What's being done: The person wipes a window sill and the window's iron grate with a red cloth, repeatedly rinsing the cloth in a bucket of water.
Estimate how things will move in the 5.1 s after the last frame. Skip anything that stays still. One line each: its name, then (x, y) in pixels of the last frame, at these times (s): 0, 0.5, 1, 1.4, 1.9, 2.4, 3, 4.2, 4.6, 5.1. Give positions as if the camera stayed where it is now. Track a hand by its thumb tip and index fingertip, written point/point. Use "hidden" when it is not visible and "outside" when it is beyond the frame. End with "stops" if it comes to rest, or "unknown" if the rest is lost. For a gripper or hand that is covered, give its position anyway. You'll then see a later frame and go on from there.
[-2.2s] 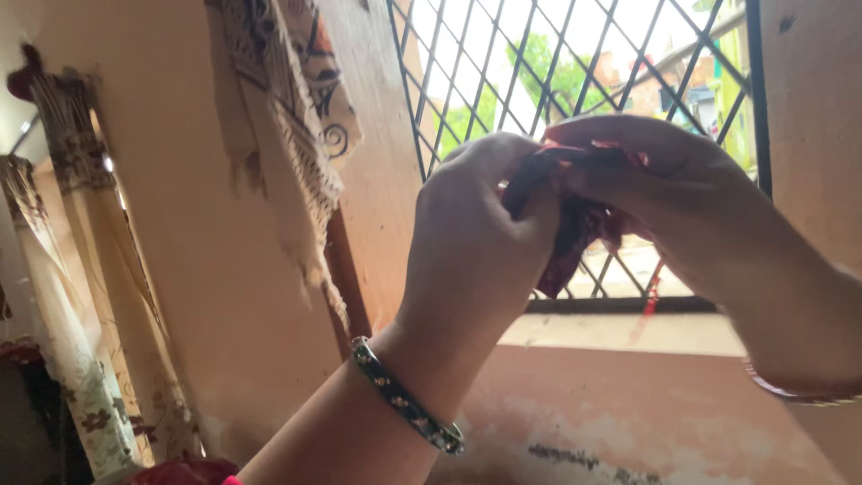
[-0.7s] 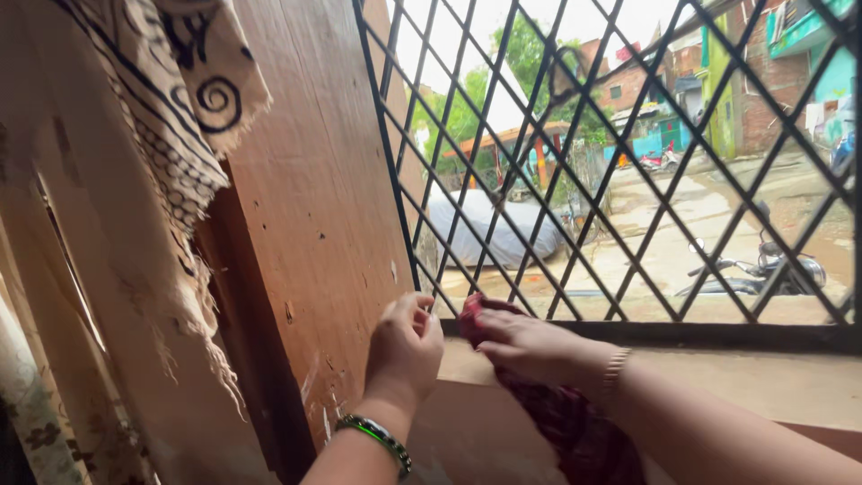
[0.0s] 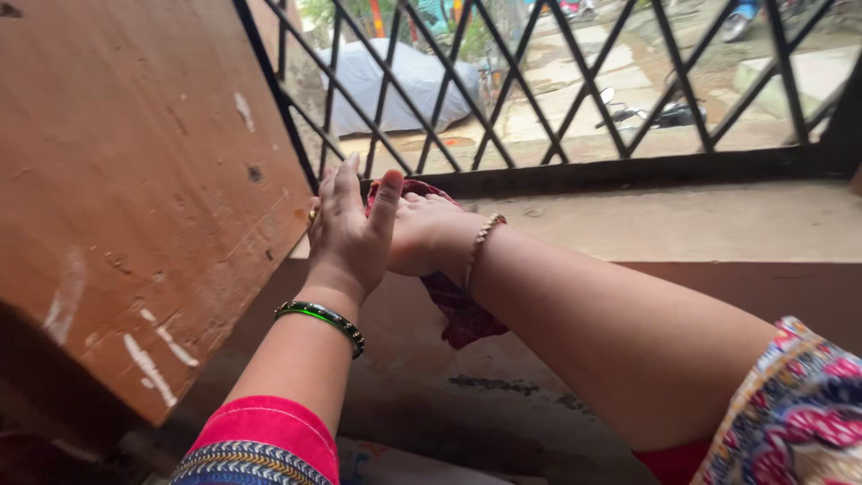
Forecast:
red patterned cloth: (451, 290) (679, 304) (750, 319) (530, 295) (699, 316) (769, 348) (448, 290) (691, 265) (663, 261) (753, 244)
left hand: (399, 181)/(352, 158) (432, 185)/(377, 160) (447, 168)/(387, 137) (426, 163)/(377, 141) (468, 189)/(411, 161) (472, 183)/(413, 146) (330, 159)/(285, 102) (552, 204)/(518, 156) (571, 222)/(534, 169) (571, 225)/(536, 171)
right hand: (356, 254)/(372, 213) (575, 235)/(608, 218) (618, 256)/(660, 210) (437, 262)/(454, 217) (621, 237)/(665, 252) (685, 259)/(716, 237) (357, 281)/(400, 206) (714, 223)/(750, 212) (636, 217)/(674, 205) (692, 296)/(766, 234)

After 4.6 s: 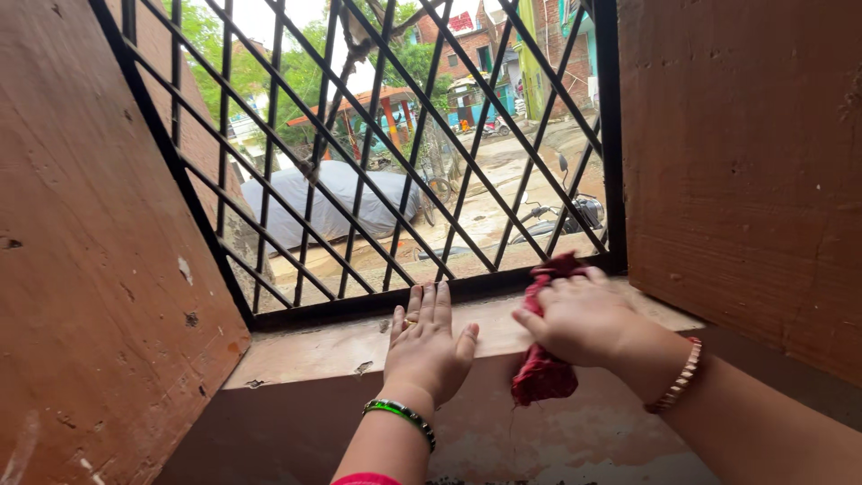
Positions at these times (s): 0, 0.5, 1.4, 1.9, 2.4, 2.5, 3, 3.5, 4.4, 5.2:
red patterned cloth: (545, 348) (597, 326) outside hidden hidden hidden hidden hidden hidden hidden
left hand: (471, 325)/(438, 283) (472, 327)/(439, 284) outside/(750, 344) unknown
right hand: (517, 315)/(546, 301) (567, 374)/(605, 317) unknown

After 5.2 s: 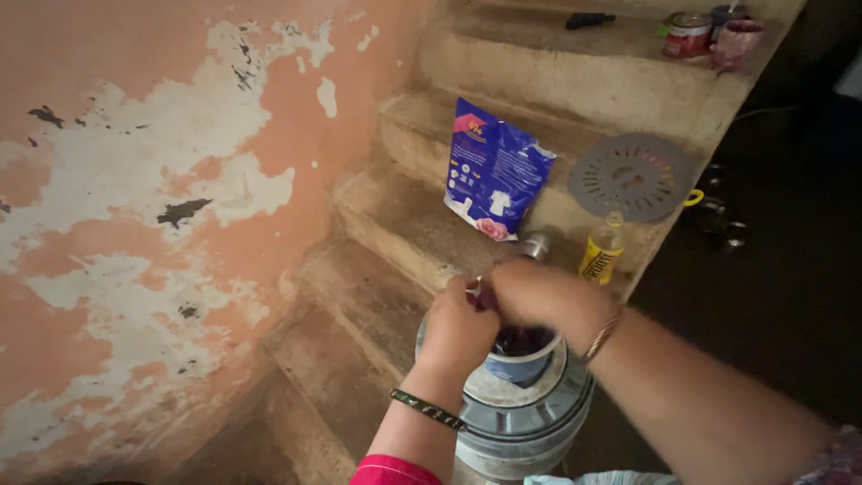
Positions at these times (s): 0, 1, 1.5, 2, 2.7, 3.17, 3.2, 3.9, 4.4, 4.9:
red patterned cloth: (512, 334) (522, 278) (510, 333) (513, 309) (503, 309) (498, 294) (497, 293) (502, 316) (512, 293) (500, 299)
left hand: (487, 314)/(481, 293) (486, 299)/(489, 282) (497, 319)/(486, 278) (494, 284)/(494, 274) (489, 282)/(493, 272) (486, 301)/(499, 292) (487, 303)/(499, 293) (478, 308)/(483, 286) (492, 292)/(498, 283) (479, 295)/(474, 283)
right hand: (495, 315)/(497, 308) (531, 220)/(525, 211) (514, 321)/(514, 319) (506, 248)/(493, 272) (484, 264)/(487, 262) (499, 297)/(499, 288) (499, 300)/(503, 290) (501, 317)/(485, 305) (501, 282)/(492, 278) (492, 302)/(482, 267)

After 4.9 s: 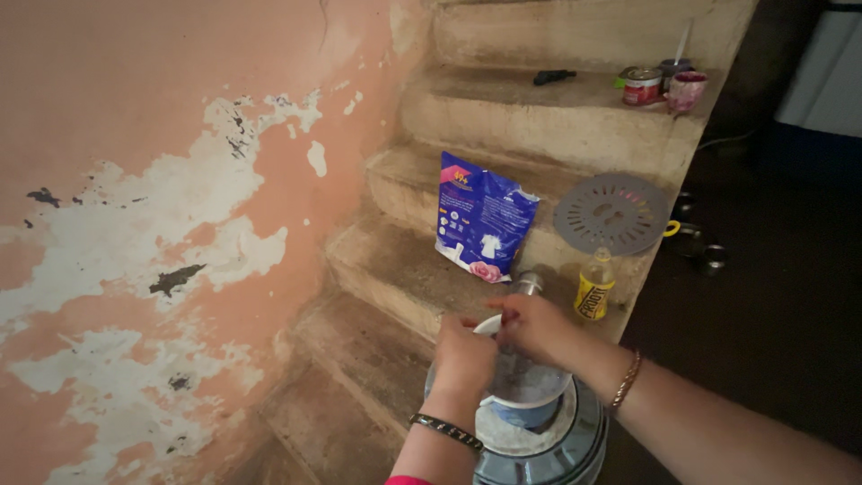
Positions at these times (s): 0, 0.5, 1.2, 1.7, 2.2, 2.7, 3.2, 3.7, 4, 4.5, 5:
red patterned cloth: (504, 337) (482, 339) (435, 306) outside hidden hidden hidden hidden hidden hidden hidden
left hand: (482, 334)/(476, 322) (488, 345)/(473, 329) (430, 326)/(408, 306) outside unknown
right hand: (496, 341)/(483, 306) (479, 343)/(493, 345) (428, 295)/(407, 274) outside unknown

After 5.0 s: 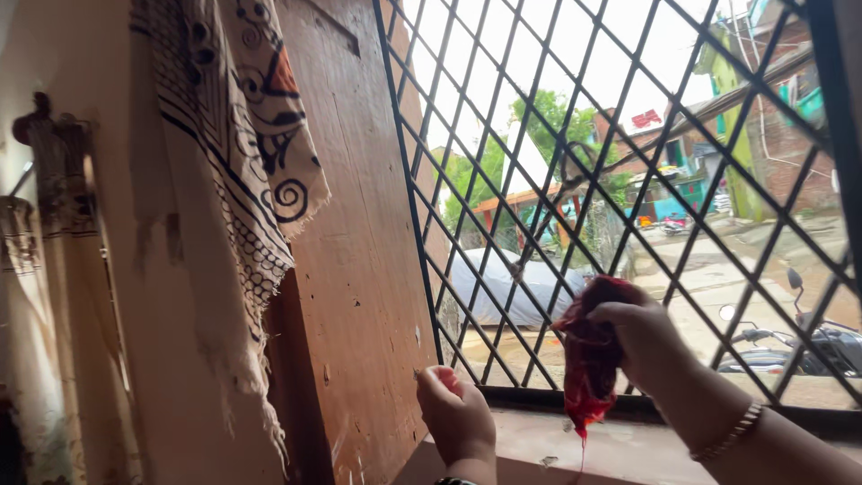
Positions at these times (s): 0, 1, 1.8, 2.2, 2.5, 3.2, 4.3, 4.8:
red patterned cloth: (593, 348) (479, 388) (614, 424) (542, 404) (636, 404) (688, 406) (762, 433) outside
left hand: (456, 382)/(450, 377) (459, 392)/(455, 378) (472, 400)/(475, 374) (464, 401)/(469, 381) (467, 403)/(472, 383) (476, 412)/(470, 389) (647, 386)/(681, 417) outside
right hand: (588, 312)/(578, 298) (496, 411)/(487, 410) (635, 431)/(645, 441) (555, 413)/(560, 413) (660, 403)/(653, 412) (713, 417)/(708, 413) (849, 402)/(760, 389) unknown

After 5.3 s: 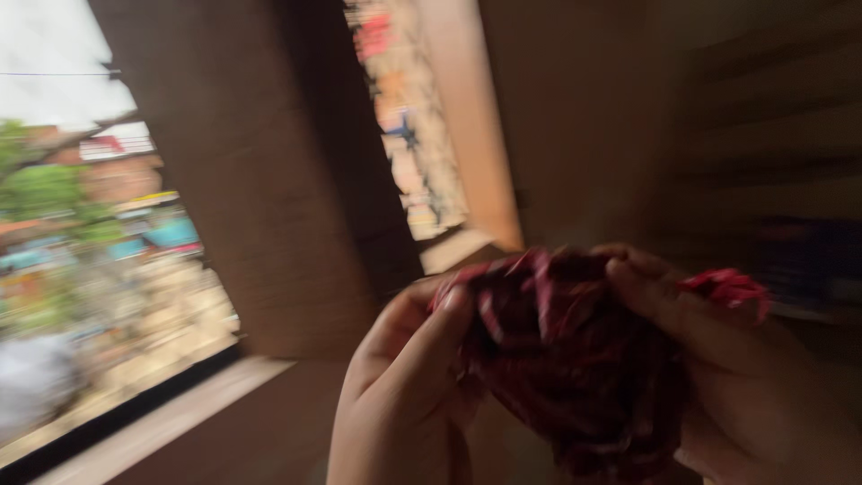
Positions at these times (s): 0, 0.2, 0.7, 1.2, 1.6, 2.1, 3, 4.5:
red patterned cloth: (572, 357) (849, 436) outside hidden outside outside outside outside
left hand: (449, 293)/(471, 283) (668, 378)/(703, 359) outside outside outside outside outside outside
right hand: (629, 269)/(574, 266) outside unknown

